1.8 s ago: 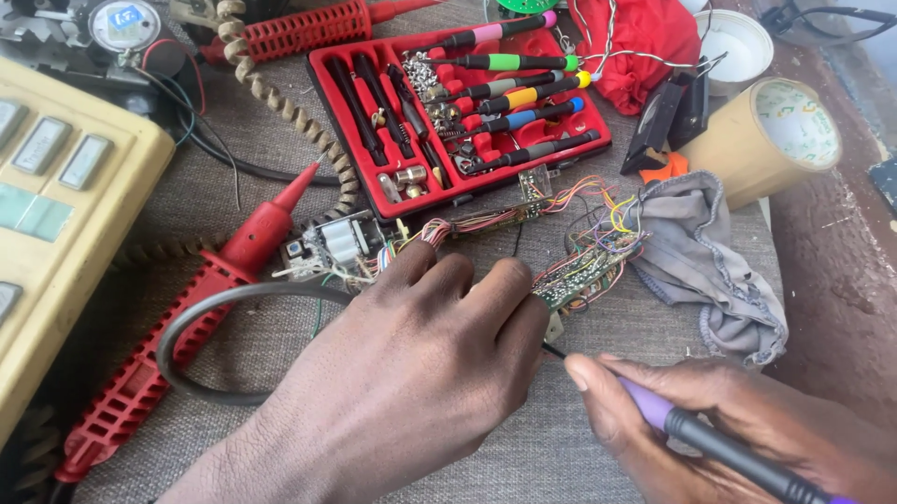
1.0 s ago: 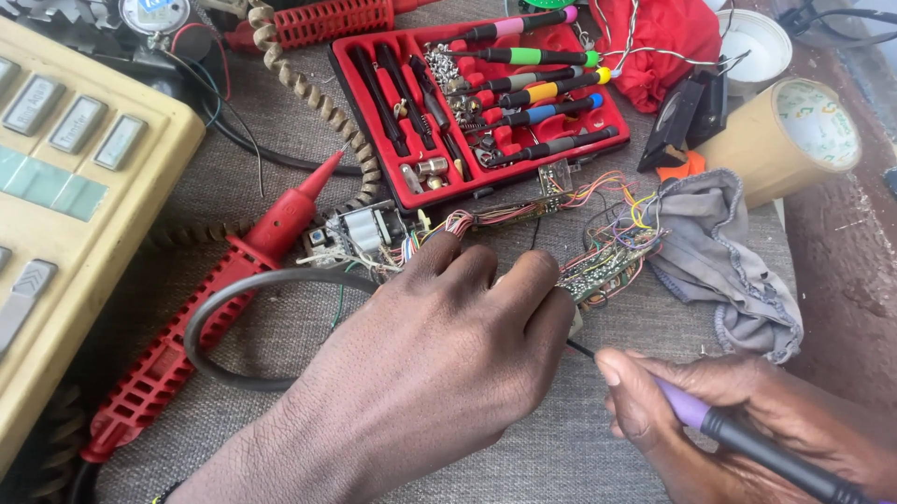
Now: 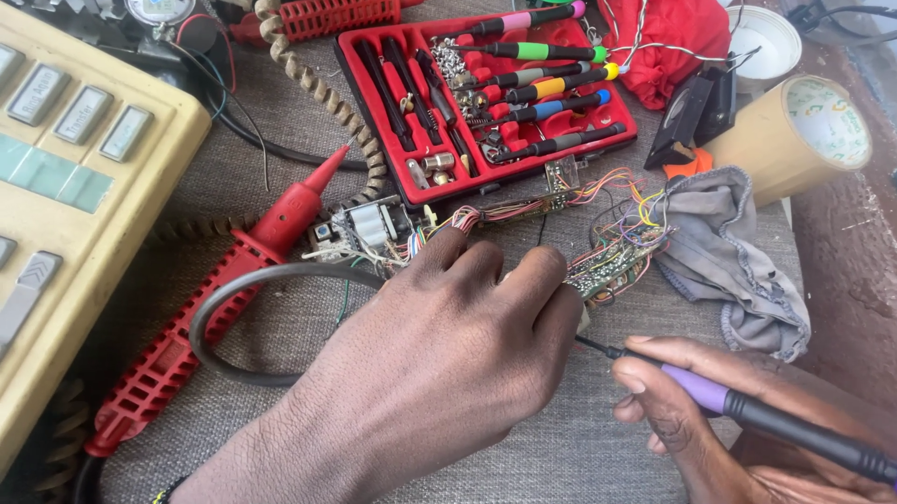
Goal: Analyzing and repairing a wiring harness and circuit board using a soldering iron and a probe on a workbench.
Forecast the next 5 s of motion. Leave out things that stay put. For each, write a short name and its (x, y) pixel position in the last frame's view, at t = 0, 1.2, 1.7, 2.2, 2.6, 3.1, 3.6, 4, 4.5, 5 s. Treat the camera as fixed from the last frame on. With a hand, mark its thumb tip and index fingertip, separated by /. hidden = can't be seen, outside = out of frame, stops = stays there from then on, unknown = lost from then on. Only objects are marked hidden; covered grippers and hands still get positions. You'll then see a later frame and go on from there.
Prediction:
purple and black precision screwdriver: (757, 413) (761, 325) (752, 378) (759, 379) (765, 393) (746, 409) (830, 398) (834, 392) (759, 383) (746, 403)
left hand: (544, 302)/(520, 340) (590, 342)/(525, 340) (574, 345)/(522, 337) (577, 339)/(521, 339) (575, 337)/(519, 338) (587, 342)/(521, 340) (586, 342)/(520, 343) (593, 348)/(531, 336) (580, 343)/(519, 336) (576, 341)/(516, 338)
right hand: (621, 350)/(624, 353) (641, 342)/(610, 365) (612, 357)/(643, 328) (628, 341)/(657, 314) (624, 347)/(661, 323) (601, 353)/(642, 319) (710, 347)/(621, 371) (692, 387)/(678, 349) (635, 329)/(651, 324) (622, 333)/(646, 339)

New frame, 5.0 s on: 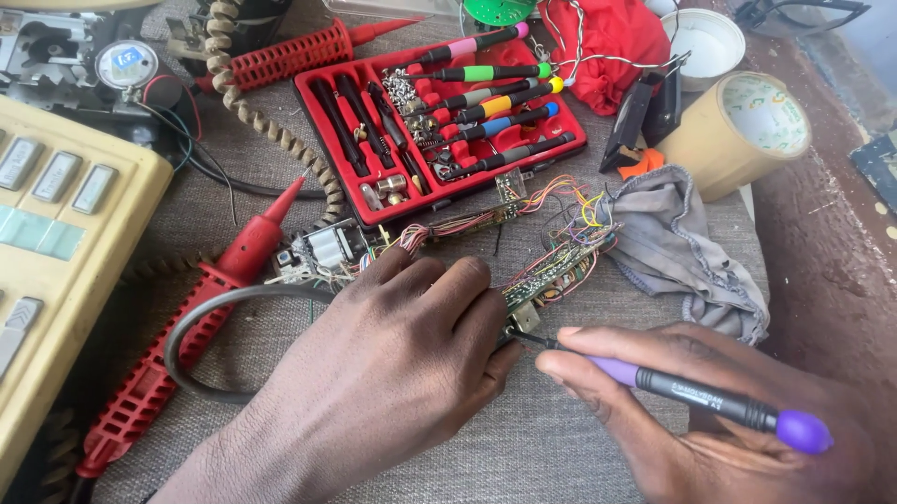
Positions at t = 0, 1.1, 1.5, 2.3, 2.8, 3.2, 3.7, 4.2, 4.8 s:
purple and black precision screwdriver: (673, 388) (674, 368) (667, 377) (679, 337) (713, 361) (697, 372) (680, 377) (681, 380) (664, 385)
left hand: (524, 342)/(469, 343) (530, 335)/(470, 341) (527, 339)/(472, 344) (545, 361)/(474, 337) (535, 361)/(476, 332) (527, 358)/(472, 330) (532, 363)/(474, 331) (529, 352)/(475, 327) (529, 352)/(471, 331)
right hand: (563, 330)/(583, 335) (556, 341)/(571, 336) (543, 344)/(571, 339) (594, 326)/(545, 358) (597, 362)/(581, 299) (575, 366)/(615, 328) (566, 360)/(584, 332) (563, 358)/(584, 334) (650, 424)/(569, 357)

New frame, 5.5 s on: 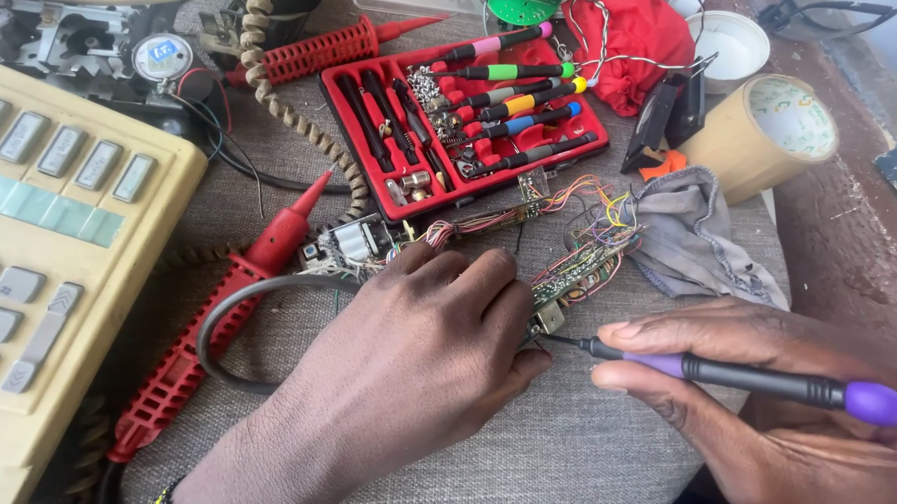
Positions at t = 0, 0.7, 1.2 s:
purple and black precision screwdriver: (722, 374) (699, 386) (755, 366)
right hand: (600, 355)/(618, 328) (608, 381)/(587, 351) (659, 360)/(583, 379)

